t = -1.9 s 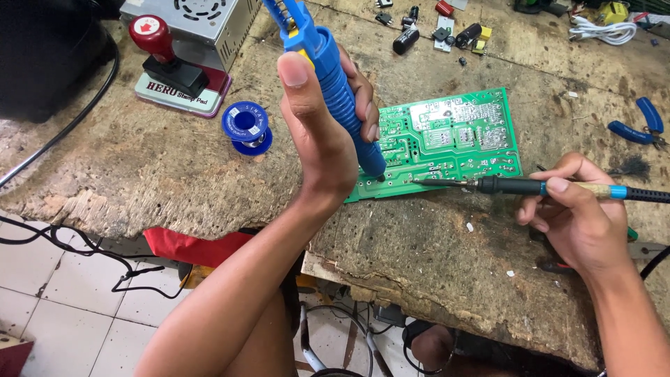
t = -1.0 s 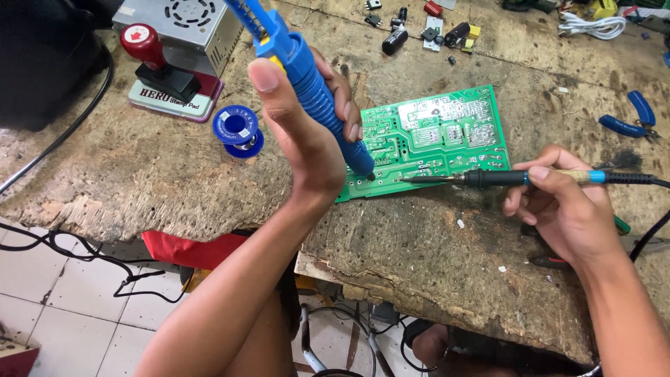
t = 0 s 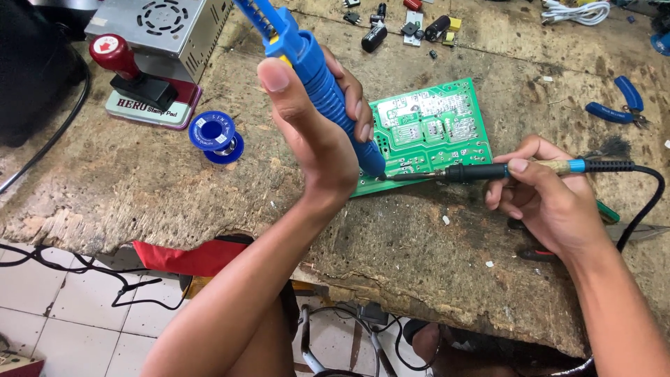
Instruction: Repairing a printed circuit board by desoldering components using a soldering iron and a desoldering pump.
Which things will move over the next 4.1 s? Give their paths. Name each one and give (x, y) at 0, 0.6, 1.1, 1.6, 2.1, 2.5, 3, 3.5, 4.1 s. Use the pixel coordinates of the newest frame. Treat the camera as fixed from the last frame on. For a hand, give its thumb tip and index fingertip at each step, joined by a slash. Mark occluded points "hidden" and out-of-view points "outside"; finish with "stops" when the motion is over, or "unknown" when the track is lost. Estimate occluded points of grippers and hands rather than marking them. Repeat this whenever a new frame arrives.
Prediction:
blue desoldering pump: (318, 80) (334, 81) (269, 76) (416, 233) (413, 299) (425, 314) (263, 60) (253, 72) (250, 73)
black and blue soldering iron: (484, 172) (481, 170) (513, 162) outside outside (566, 189) (533, 164) (473, 199) (475, 196)
left hand: (275, 83)/(340, 83) (313, 102)/(362, 97) (228, 77)/(304, 80) (423, 259)/(415, 230) (423, 284)/(399, 294) (434, 315)/(419, 301) (291, 40)/(329, 58) (202, 62)/(283, 79) (193, 58)/(281, 79)
right hand: (511, 162)/(512, 172) (506, 160)/(505, 167) (552, 160)/(540, 160) outside outside (629, 279)/(580, 246) (568, 200)/(567, 174) (517, 214)/(506, 204) (524, 208)/(509, 199)

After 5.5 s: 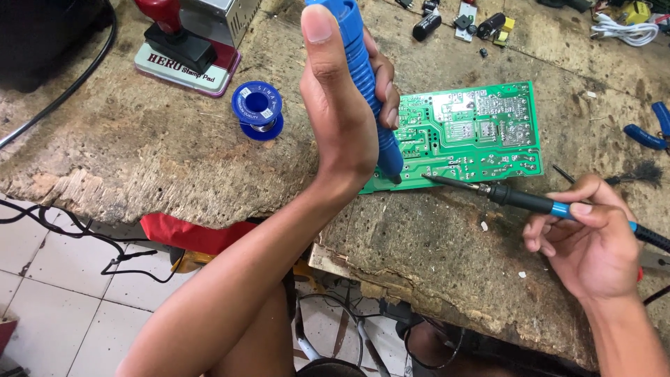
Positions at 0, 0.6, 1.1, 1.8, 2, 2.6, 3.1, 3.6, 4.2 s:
blue desoldering pump: (355, 50) (358, 50) (359, 48) (366, 51) (368, 48) (403, 58) (437, 54) (332, 28) (395, 63)
black and blue soldering iron: (528, 201) (528, 196) (528, 195) (529, 195) (528, 195) (529, 194) (529, 195) (563, 188) (639, 187)
left hand: (310, 26)/(376, 60) (308, 28)/(376, 58) (311, 27)/(378, 61) (320, 31)/(383, 60) (323, 26)/(384, 50) (365, 41)/(417, 58) (421, 58)/(442, 77) (368, 5)/(340, 7) (599, 361)/(570, 263)
right hand: (577, 213)/(560, 206) (573, 203)/(559, 199) (571, 200)/(560, 197) (572, 200)/(561, 197) (572, 200)/(563, 198) (570, 198)/(563, 198) (572, 199)/(563, 196) (615, 204)/(599, 194) outside

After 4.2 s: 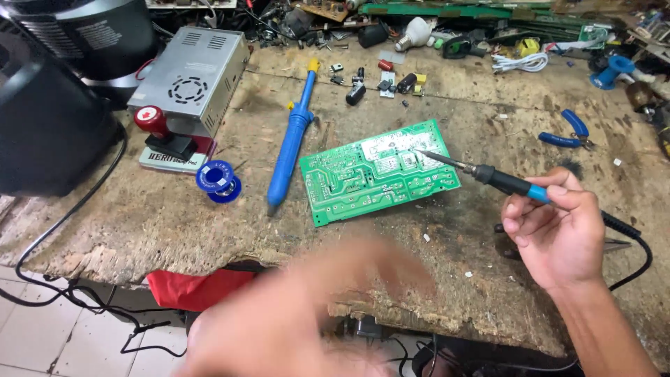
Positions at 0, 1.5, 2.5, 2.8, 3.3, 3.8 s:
blue desoldering pump: (294, 134) (294, 134) (287, 118) (351, 196) (368, 291) (376, 322)
black and blue soldering iron: (508, 183) (511, 177) (554, 157) (617, 148) (523, 183) (454, 214)
left hand: (386, 287)/(389, 237) outside/(443, 365) (297, 123)/(285, 129) (376, 233)/(358, 188) (379, 304)/(369, 279) (387, 307)/(379, 317)
right hand: (552, 197)/(540, 191) (551, 188)/(538, 186) (600, 172)/(576, 161) (649, 189)/(633, 168) (589, 265)/(552, 224) (498, 291)/(478, 264)

